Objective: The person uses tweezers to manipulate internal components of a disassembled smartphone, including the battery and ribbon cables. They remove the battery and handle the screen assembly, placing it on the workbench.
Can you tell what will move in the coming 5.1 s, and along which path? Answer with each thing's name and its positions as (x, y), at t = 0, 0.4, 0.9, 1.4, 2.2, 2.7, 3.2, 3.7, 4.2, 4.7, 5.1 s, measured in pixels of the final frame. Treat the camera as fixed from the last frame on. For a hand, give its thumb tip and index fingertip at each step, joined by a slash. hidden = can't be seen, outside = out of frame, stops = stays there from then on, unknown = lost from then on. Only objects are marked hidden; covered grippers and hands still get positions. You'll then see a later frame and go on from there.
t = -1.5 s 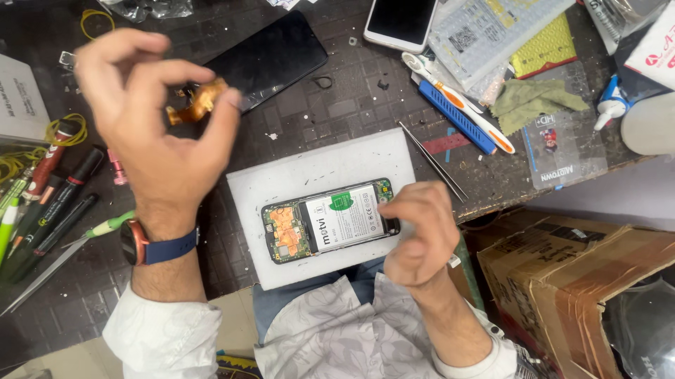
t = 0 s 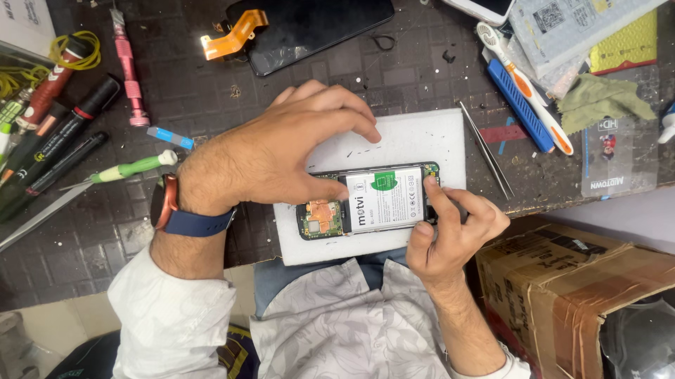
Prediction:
opened smartphone body with white battery: (368, 201) (368, 200) (371, 200) (370, 200) (374, 194) (382, 192) (383, 190) (381, 192) (381, 200) (369, 200) (374, 198)
metal tweezers: (486, 151) (486, 151) (486, 151) (486, 151) (486, 151) (486, 151) (486, 151) (484, 153) (571, 220) (476, 235) (486, 235)
left hand: (339, 202)/(372, 142) (340, 210)/(373, 146) (341, 207)/(362, 152) (333, 113)/(350, 105) (337, 221)/(355, 180) (342, 204)/(362, 191) (333, 202)/(358, 188) (339, 202)/(357, 191) (334, 214)/(350, 203) (339, 216)/(357, 204) (339, 213)/(357, 203)
right hand: (423, 222)/(431, 180) (423, 222)/(431, 183) (408, 232)/(458, 182) (406, 245)/(412, 167) (410, 229)/(424, 164) (480, 201)/(482, 161) (504, 168)/(520, 161) (500, 177)/(504, 163) (546, 200)/(546, 200) (411, 217)/(433, 207) (414, 230)/(426, 215)

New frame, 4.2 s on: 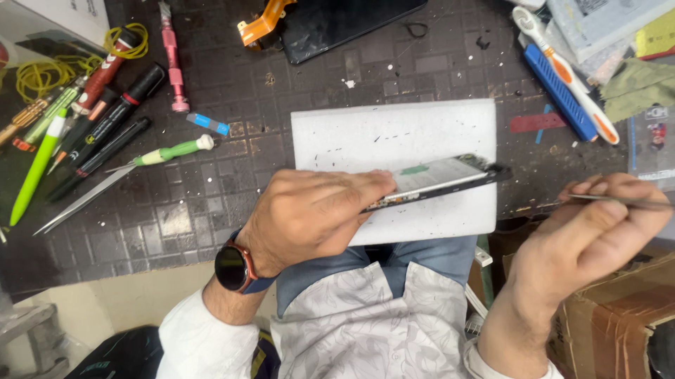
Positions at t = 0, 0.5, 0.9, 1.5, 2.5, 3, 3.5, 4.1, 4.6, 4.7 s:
metal tweezers: (628, 201) (524, 197) (538, 196) (530, 198) (525, 206) (526, 203) (521, 205) stops
right hand: (592, 189)/(592, 189) (448, 201)/(470, 192) (450, 215)/(462, 201) (444, 212)/(457, 206) (440, 211)/(455, 210) (444, 216)/(460, 207) (442, 208)/(457, 213) (442, 214)/(459, 208) stops

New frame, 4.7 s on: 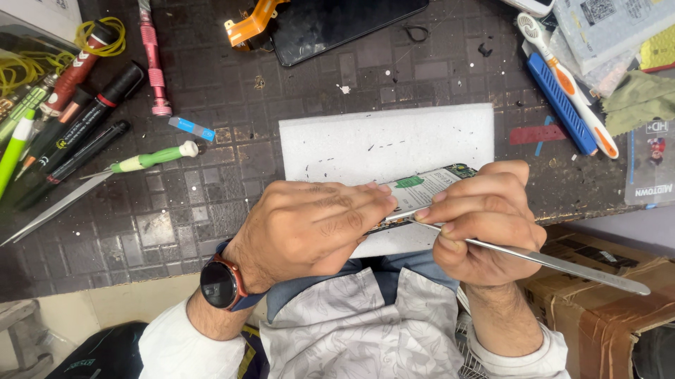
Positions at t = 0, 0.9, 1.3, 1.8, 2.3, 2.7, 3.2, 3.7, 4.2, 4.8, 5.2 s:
opened smartphone body with white battery: (403, 200) (403, 201) (412, 198) (411, 178) stops
metal tweezers: (532, 256) (554, 248) (609, 203) (596, 162) (587, 152) (584, 148) (584, 148) (585, 147) (586, 146) (581, 150) (582, 150)
left hand: (365, 213)/(385, 203) (367, 214)/(387, 203) (374, 210)/(389, 202) (381, 203)/(400, 186) (380, 219)/(391, 194) (391, 228)/(388, 197) (390, 224)/(365, 194) (391, 215)/(357, 185) (388, 204)/(362, 177) (387, 184)/(356, 181) (388, 174)/(356, 184)
right hand: (437, 229)/(453, 224) (465, 240)/(488, 218) (570, 196)/(561, 189) (561, 164)/(554, 156) (556, 157)/(542, 154) (554, 153)/(541, 150) (553, 153)/(537, 152) (549, 152)/(535, 152) (546, 154)/(532, 153) stops

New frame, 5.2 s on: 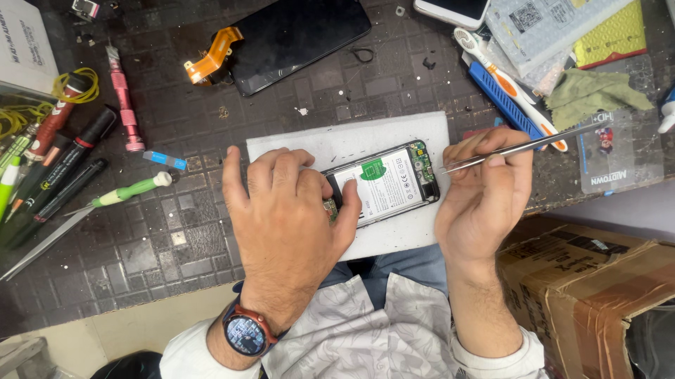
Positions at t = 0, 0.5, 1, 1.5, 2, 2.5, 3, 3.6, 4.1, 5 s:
opened smartphone body with white battery: (372, 188) (372, 188) (371, 188) (366, 191) (362, 192) (358, 197) (351, 194) (350, 194) (353, 196) (331, 205)
metal tweezers: (524, 147) (525, 145) (526, 147) (530, 144) (527, 142) (562, 142) (501, 149) (484, 154) stops
green motherboard with copper foil: (330, 207) (330, 204) (317, 206) (317, 208) (314, 209) (310, 213) (303, 205) (302, 208) (304, 210) (292, 229)
left hand: (351, 185)/(322, 197) (349, 183)/(323, 195) (348, 204)/(307, 178) (332, 247)/(294, 175) (329, 244)/(298, 179) (325, 245)/(293, 182) (320, 239)/(290, 172) (317, 241)/(289, 172) (321, 242)/(290, 174) (312, 258)/(272, 191)
right hand: (491, 156)/(482, 158) (491, 155)/(483, 157) (512, 155)/(488, 167) (523, 161)/(486, 183) (508, 160)/(478, 171) (512, 176)/(489, 158) (487, 181)/(498, 146) (481, 181)/(490, 148) (483, 183)/(487, 158) (371, 217)/(371, 199)

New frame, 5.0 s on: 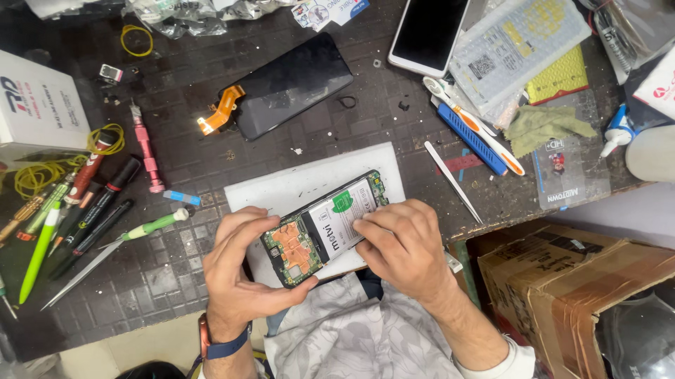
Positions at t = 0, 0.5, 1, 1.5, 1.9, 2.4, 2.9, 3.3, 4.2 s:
opened smartphone body with white battery: (325, 228) (343, 247) (332, 210) (323, 247) (302, 249) (336, 271) (341, 280) (343, 282) (344, 274)
green motherboard with copper foil: (292, 251) (303, 251) (317, 235) (331, 219) (306, 231) (345, 270) (342, 278) (341, 279) (337, 235)
left hand: (311, 275)/(274, 220) (312, 285)/(262, 218) (272, 252)/(222, 214) (283, 326)/(240, 226) (229, 267)/(277, 196) (275, 235)/(352, 215) (291, 231)/(362, 228) (290, 235)/(366, 232) (290, 238)/(362, 228)
right hand: (361, 235)/(359, 222) (404, 237)/(395, 230) (382, 212)/(380, 200) (375, 251)/(371, 249) (337, 323)/(347, 273) (390, 251)/(354, 242) (379, 288)/(355, 254) (380, 282)/(361, 254) (369, 225)/(366, 217)

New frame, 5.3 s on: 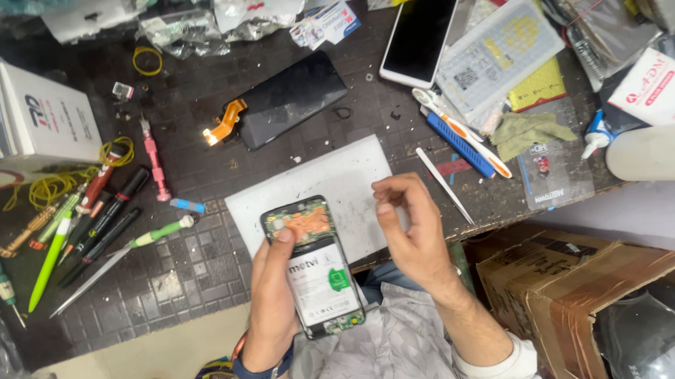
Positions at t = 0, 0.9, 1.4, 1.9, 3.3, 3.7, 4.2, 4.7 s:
black screen assembly with orange ribbon cable: (290, 99) (290, 99) (290, 99) (290, 99) (290, 99) (290, 99) (297, 97) (264, 51)
opened smartphone body with white battery: (313, 267) (304, 219) (308, 229) (313, 227) (319, 227) stops
green motherboard with copper foil: (299, 225) (255, 211) (258, 232) (268, 232) (281, 236) stops
left hand: (285, 230)/(314, 217) (288, 228)/(265, 197) (298, 239)/(281, 207) (321, 255)/(288, 221) (257, 241)/(225, 203) (278, 155)/(254, 124) (296, 134)/(260, 69) (254, 83)/(248, 89)
right hand: (380, 203)/(377, 188) (382, 210)/(381, 203) (389, 209)/(384, 204) (391, 212)/(385, 206) (394, 208)/(389, 204) (397, 210)/(389, 208) (395, 211)/(388, 209) (398, 212)/(394, 207)

